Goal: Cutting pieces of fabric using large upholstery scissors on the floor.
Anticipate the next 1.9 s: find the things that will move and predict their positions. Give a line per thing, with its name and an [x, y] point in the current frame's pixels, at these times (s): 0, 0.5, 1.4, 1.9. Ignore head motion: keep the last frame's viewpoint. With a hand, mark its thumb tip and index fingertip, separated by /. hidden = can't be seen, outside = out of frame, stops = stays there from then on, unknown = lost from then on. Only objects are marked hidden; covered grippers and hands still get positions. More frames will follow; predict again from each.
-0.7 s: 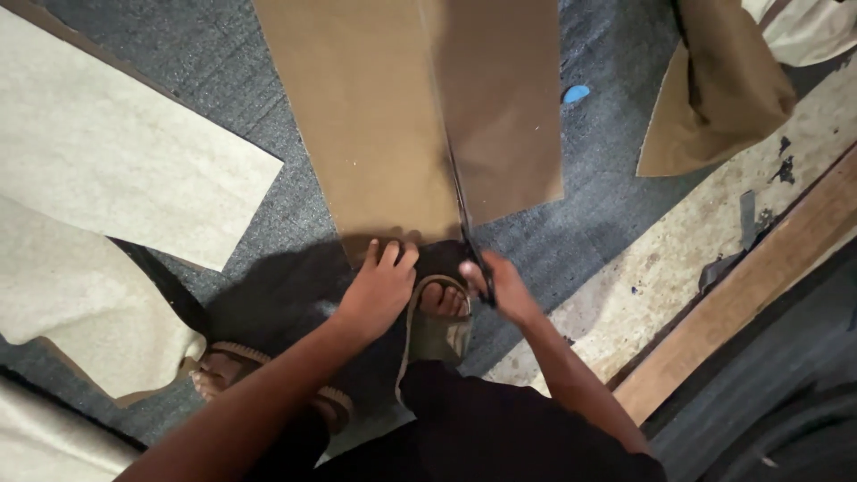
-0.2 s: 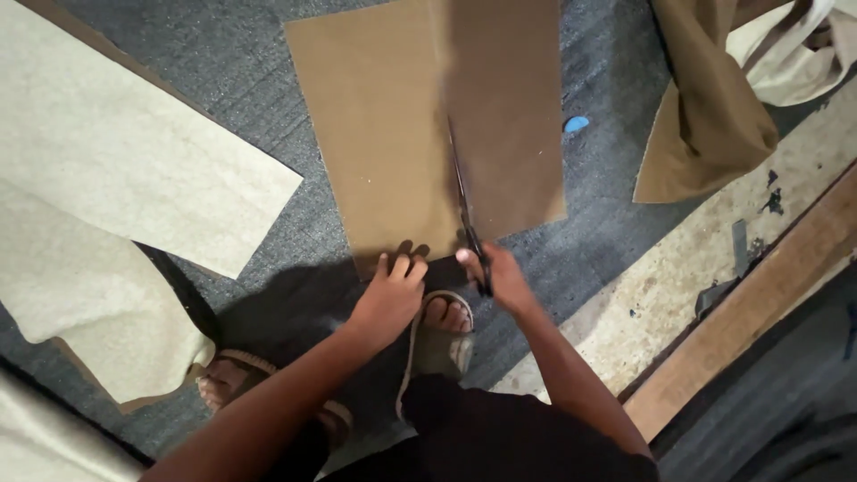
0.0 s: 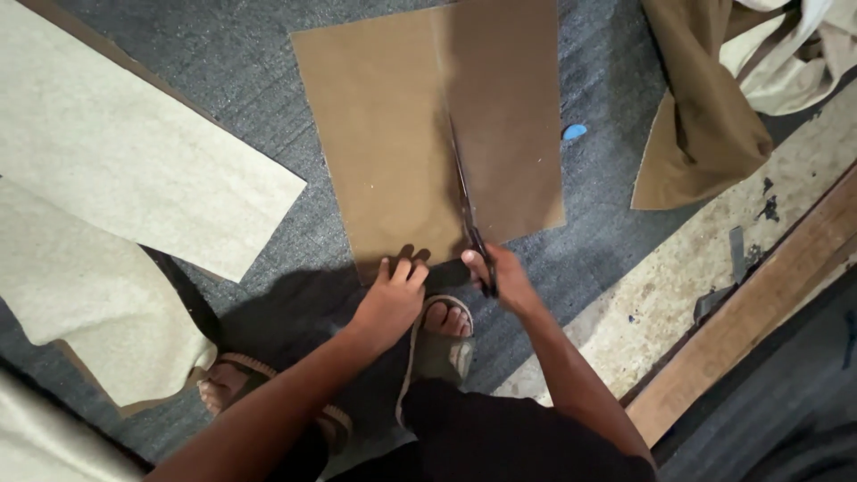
large black-handled scissors: [467, 214] [464, 205] [462, 163] [464, 127]
right hand: [466, 254]/[472, 266] [464, 247]/[469, 259] [456, 201]/[466, 223] [457, 162]/[464, 183]

